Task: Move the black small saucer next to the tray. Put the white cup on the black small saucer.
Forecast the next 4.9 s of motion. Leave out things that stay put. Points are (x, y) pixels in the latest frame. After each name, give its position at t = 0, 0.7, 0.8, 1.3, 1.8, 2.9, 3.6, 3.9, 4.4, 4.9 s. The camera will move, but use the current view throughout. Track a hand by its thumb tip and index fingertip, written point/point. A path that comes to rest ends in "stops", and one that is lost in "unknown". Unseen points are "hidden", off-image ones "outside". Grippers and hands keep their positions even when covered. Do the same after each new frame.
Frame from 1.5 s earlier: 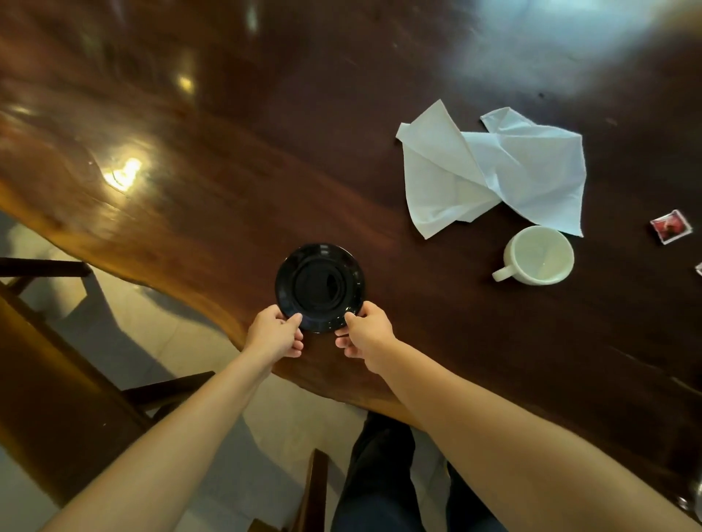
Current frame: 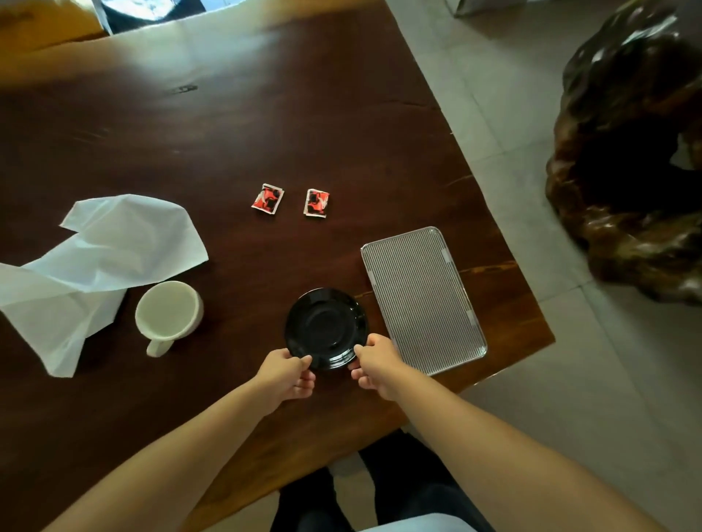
small black saucer: (326, 328) (335, 327) (336, 328) (338, 329) (340, 327) (345, 327) stops
white cup: (169, 313) (169, 313) (169, 313) (169, 313) (169, 313) (169, 313) (169, 313) (168, 311) (195, 318) (277, 314)
left hand: (309, 359)/(309, 361) (323, 359)/(317, 358) (324, 359)/(322, 359) (326, 359)/(327, 360) (314, 355)/(307, 362) (116, 374)/(116, 363) (136, 336)/(143, 282) (158, 332)/(153, 284) (195, 348)/(182, 297) (281, 349)/(260, 292)
right hand: (359, 346)/(360, 347) (367, 344)/(366, 353) (369, 345)/(367, 353) (373, 344)/(373, 353) (371, 334)/(371, 340) (179, 352)/(188, 330) (180, 345)/(200, 288) (177, 335)/(191, 295) (192, 347)/(214, 297) (267, 349)/(291, 294)

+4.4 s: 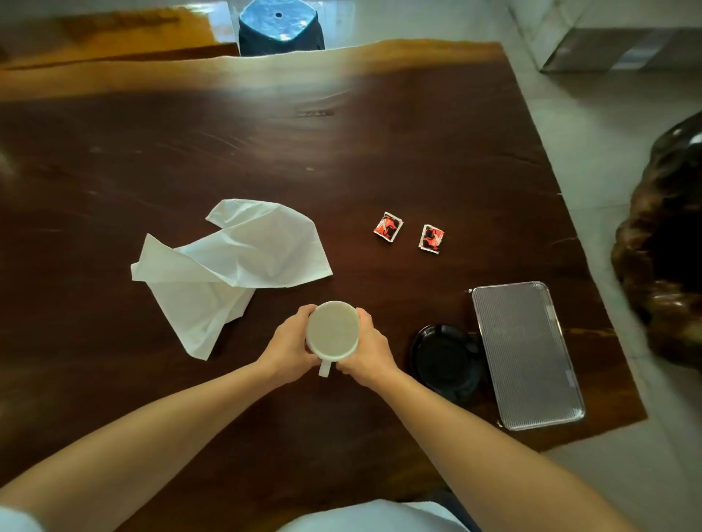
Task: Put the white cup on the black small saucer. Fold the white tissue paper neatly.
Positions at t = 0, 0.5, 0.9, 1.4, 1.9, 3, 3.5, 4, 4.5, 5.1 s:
white cup: (332, 330) (414, 344) (468, 352) (471, 373) (463, 367) (456, 372) stops
white tissue paper: (228, 265) (228, 265) (228, 265) (228, 265) (228, 265) (228, 265) (228, 265) (236, 263) (240, 263) (205, 314)
left hand: (332, 359)/(322, 308) (416, 378)/(398, 320) (469, 384)/(447, 328) (482, 401)/(450, 352) (474, 394)/(446, 347) (394, 385)/(386, 362) (279, 356)/(287, 360) (198, 287)/(218, 277) (220, 273)/(215, 281) (166, 265)/(167, 256)
right hand: (329, 358)/(348, 314) (402, 375)/(425, 327) (464, 384)/(476, 334) (466, 400)/(472, 348) (462, 395)/(464, 342) (456, 342)/(448, 313) (321, 335)/(317, 333) (242, 299)/(241, 293) (247, 289)/(250, 286) (283, 265)/(281, 271)

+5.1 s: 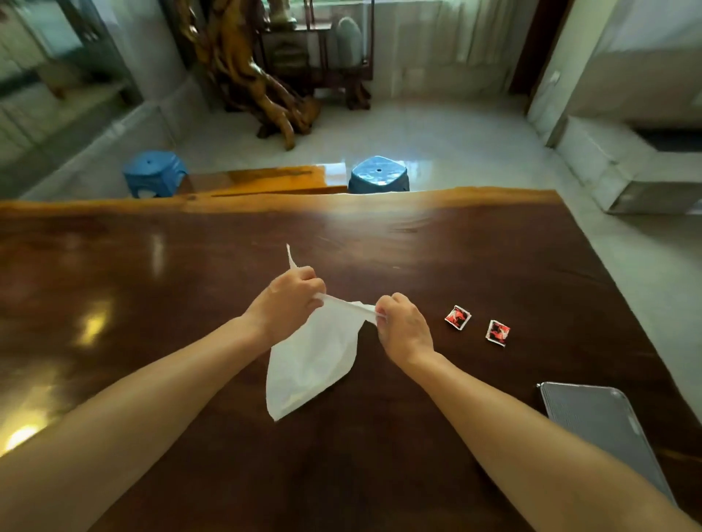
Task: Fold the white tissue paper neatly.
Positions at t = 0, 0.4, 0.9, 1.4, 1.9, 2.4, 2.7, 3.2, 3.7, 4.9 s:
white tissue paper: (316, 349) (316, 355) (339, 305) (332, 252) (340, 406) (342, 420) (339, 404) stops
left hand: (320, 296)/(318, 293) (261, 292)/(255, 292) (220, 225)/(228, 230) (196, 235)/(198, 242) (236, 482)/(242, 482) (236, 427)/(236, 434) (242, 384)/(242, 390) (252, 365)/(254, 372) (257, 368)/(248, 369) (296, 427)/(280, 385)
right hand: (383, 313)/(380, 318) (414, 280)/(415, 284) (455, 214)/(441, 213) (470, 211)/(455, 208) (451, 435)/(439, 432) (438, 390)/(432, 393) (417, 348)/(414, 346) (407, 335)/(409, 338) (407, 334)/(411, 334) (386, 375)/(392, 348)

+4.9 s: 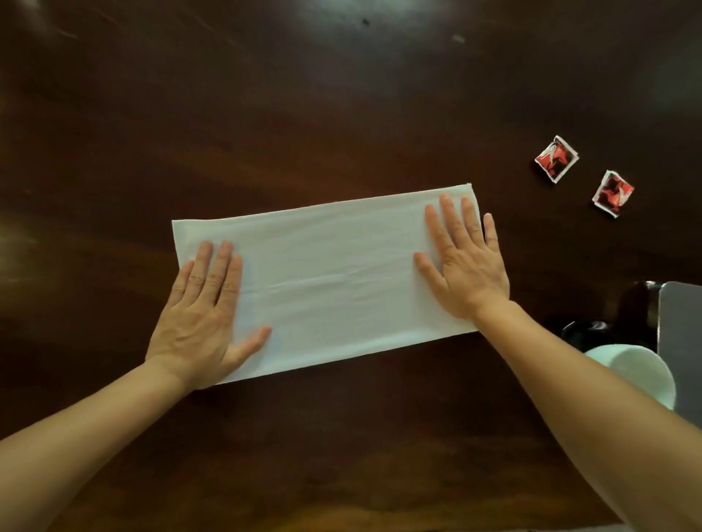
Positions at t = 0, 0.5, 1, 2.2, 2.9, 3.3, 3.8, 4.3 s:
white tissue paper: (335, 281) (326, 277) (334, 285) (352, 284) (359, 322) (309, 374) (350, 321) (345, 327)
left hand: (266, 325)/(233, 255) (263, 324)/(243, 258) (320, 225)/(353, 216) (333, 177)/(331, 182) (274, 176)/(259, 173) (279, 252)/(278, 247) (290, 286)/(268, 293) (265, 331)/(263, 328)
right hand: (420, 252)/(434, 206) (414, 243)/(436, 210) (336, 343)/(377, 342) (454, 330)/(454, 326) (573, 393)/(570, 394) (457, 379)/(457, 381) (416, 375)/(414, 387) (375, 409)/(376, 406)

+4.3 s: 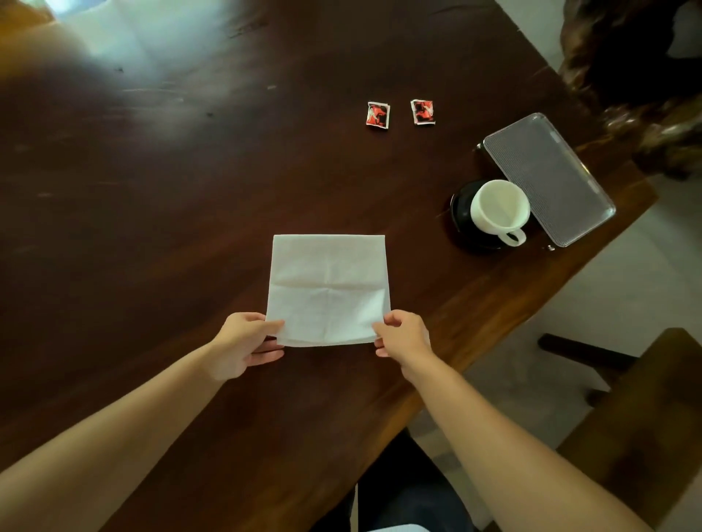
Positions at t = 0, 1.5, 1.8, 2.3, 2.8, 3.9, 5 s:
white tissue paper: (328, 290) (339, 297) (339, 297) (339, 298) (338, 297) (341, 305) (350, 299)
left hand: (284, 325)/(282, 326) (304, 352)/(287, 335) (317, 357)/(305, 349) (330, 321)/(312, 273) (320, 301)/(312, 267) (279, 310)/(286, 308) (321, 319)/(305, 276)
right hand: (379, 321)/(379, 320) (397, 341)/(402, 329) (395, 333)/(397, 298) (320, 307)/(325, 271) (357, 281)/(361, 248) (400, 296)/(391, 288) (305, 306)/(316, 269)

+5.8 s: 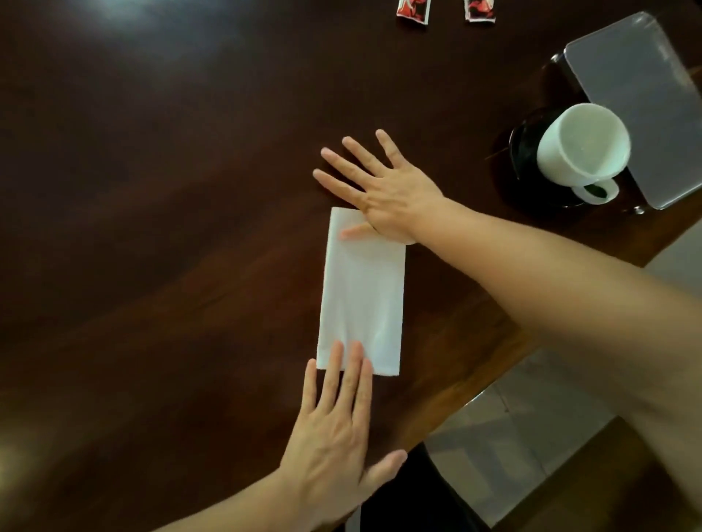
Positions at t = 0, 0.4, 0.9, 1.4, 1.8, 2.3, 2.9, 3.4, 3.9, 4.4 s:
white tissue paper: (362, 292) (362, 293) (369, 297) (375, 317) (378, 318) (385, 327) (378, 326) (380, 329) (376, 339) (488, 377)
left hand: (404, 448)/(364, 363) (375, 387)/(365, 351) (333, 247)/(340, 206) (339, 342)/(350, 340) (368, 360)/(359, 355) (396, 358)/(381, 302) (392, 364)/(371, 290) (374, 362)/(358, 293) (365, 332)/(363, 319) (483, 263)/(461, 340)
right hand: (338, 227)/(322, 167) (345, 229)/(353, 182) (374, 233)/(368, 212) (407, 344)/(400, 331) (407, 359)/(405, 347) (398, 323)/(386, 304) (364, 319)/(394, 272) (376, 320)/(407, 271) (387, 319)/(407, 301) (600, 301)/(554, 304)

